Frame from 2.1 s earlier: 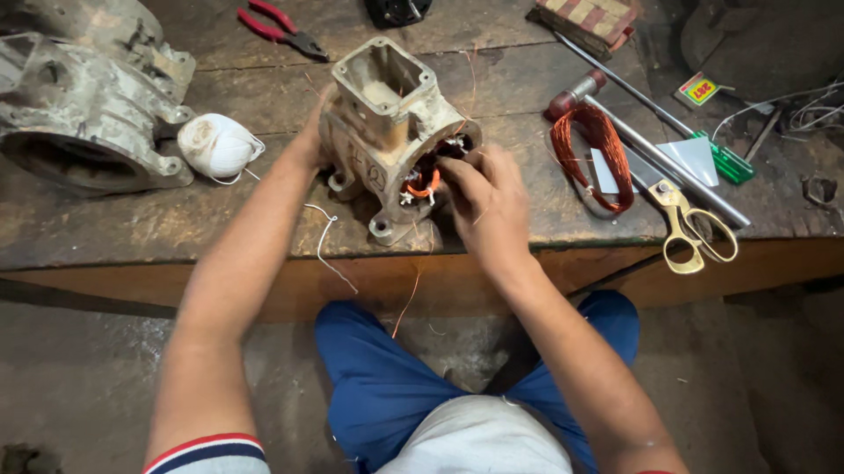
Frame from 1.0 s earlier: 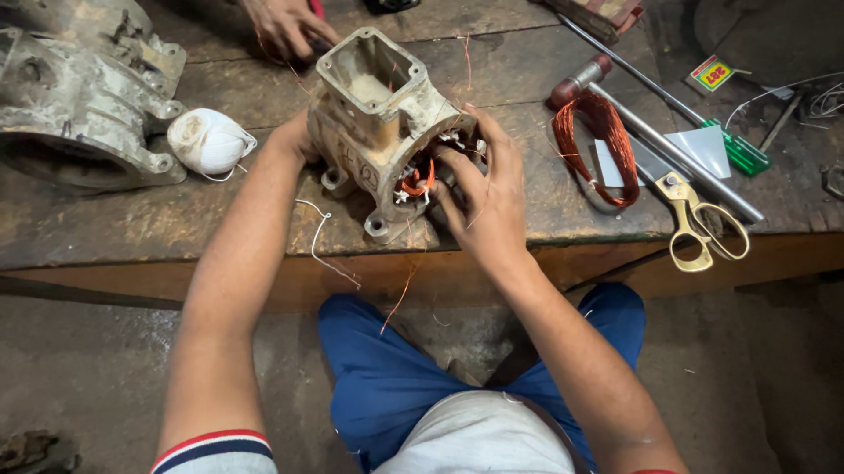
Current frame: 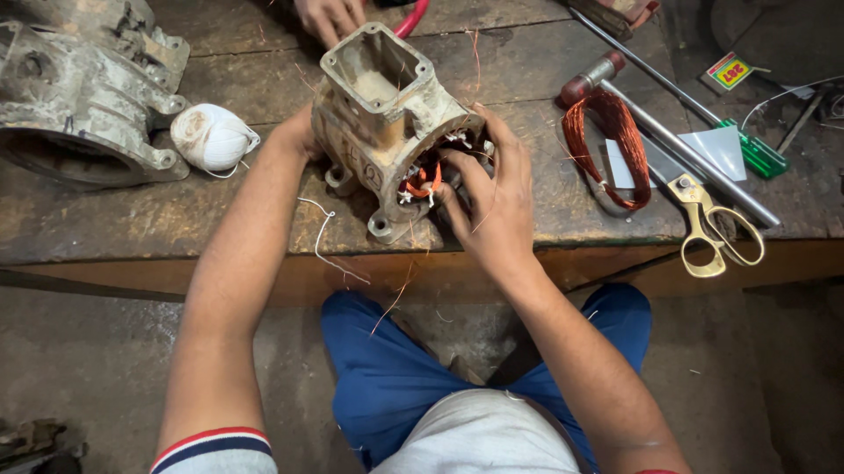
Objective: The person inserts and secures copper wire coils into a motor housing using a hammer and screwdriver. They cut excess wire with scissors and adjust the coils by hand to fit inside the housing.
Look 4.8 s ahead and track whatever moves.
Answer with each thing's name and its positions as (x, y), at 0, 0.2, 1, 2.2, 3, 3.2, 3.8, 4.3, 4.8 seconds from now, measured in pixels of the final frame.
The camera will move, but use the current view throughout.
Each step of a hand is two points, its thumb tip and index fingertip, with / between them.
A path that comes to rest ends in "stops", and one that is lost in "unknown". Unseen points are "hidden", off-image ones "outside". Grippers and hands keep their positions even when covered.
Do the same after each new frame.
left hand: (369, 108)/(385, 106) (371, 117)/(390, 106) (367, 128)/(382, 109) (356, 92)/(378, 90) (350, 87)/(378, 93) (355, 90)/(380, 93) (361, 103)/(383, 102) (363, 115)/(380, 107) (360, 106)/(380, 105)
right hand: (438, 187)/(448, 155) (448, 176)/(439, 156) (443, 169)/(439, 151) (442, 177)/(425, 152) (438, 184)/(447, 163) (445, 176)/(442, 153) (448, 177)/(438, 157) (437, 185)/(435, 156) (442, 174)/(438, 154)

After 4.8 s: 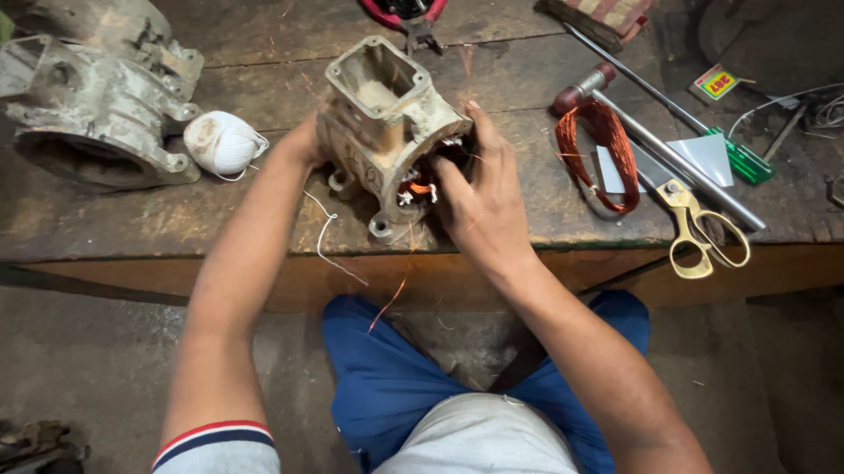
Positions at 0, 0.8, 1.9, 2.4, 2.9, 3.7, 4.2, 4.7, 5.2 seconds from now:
long green-handled screwdriver: (670, 105) (670, 105) (761, 103) (571, 309) (516, 232) (532, 282) (487, 263) (511, 298) (498, 241)
metal motor housing with copper windings: (389, 134) (388, 135) (406, 130) (405, 125) (407, 133) (402, 134) (403, 134) (405, 130) (412, 134)
left hand: (368, 112)/(387, 112) (374, 138)/(387, 120) (355, 87)/(384, 105) (374, 127)/(386, 109) (373, 105)/(392, 104) (372, 99)/(389, 93) (366, 89)/(387, 89) (371, 101)/(390, 97) (375, 99)/(393, 92)
right hand: (444, 177)/(440, 157) (441, 177)/(443, 154) (794, 175)/(788, 154) (715, 449)/(615, 368) (708, 381)/(587, 309) (691, 446)/(592, 380) (607, 426)/(546, 363) (552, 460)/(558, 406) (611, 372)/(545, 328)

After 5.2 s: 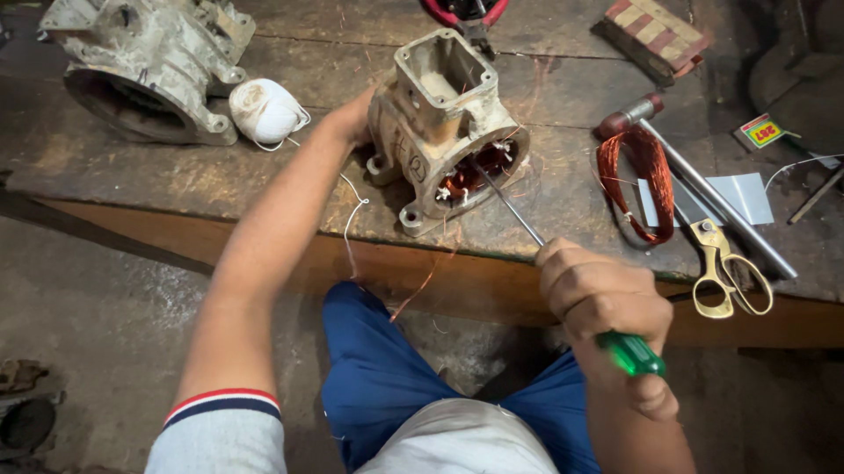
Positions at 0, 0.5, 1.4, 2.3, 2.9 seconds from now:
long green-handled screwdriver: (545, 246) (568, 281) (553, 294) (542, 254) (545, 303)
right hand: (656, 391)/(574, 340) (705, 473)/(605, 383) (598, 455)/(578, 410) (624, 409)/(578, 358) (565, 458)/(576, 411)

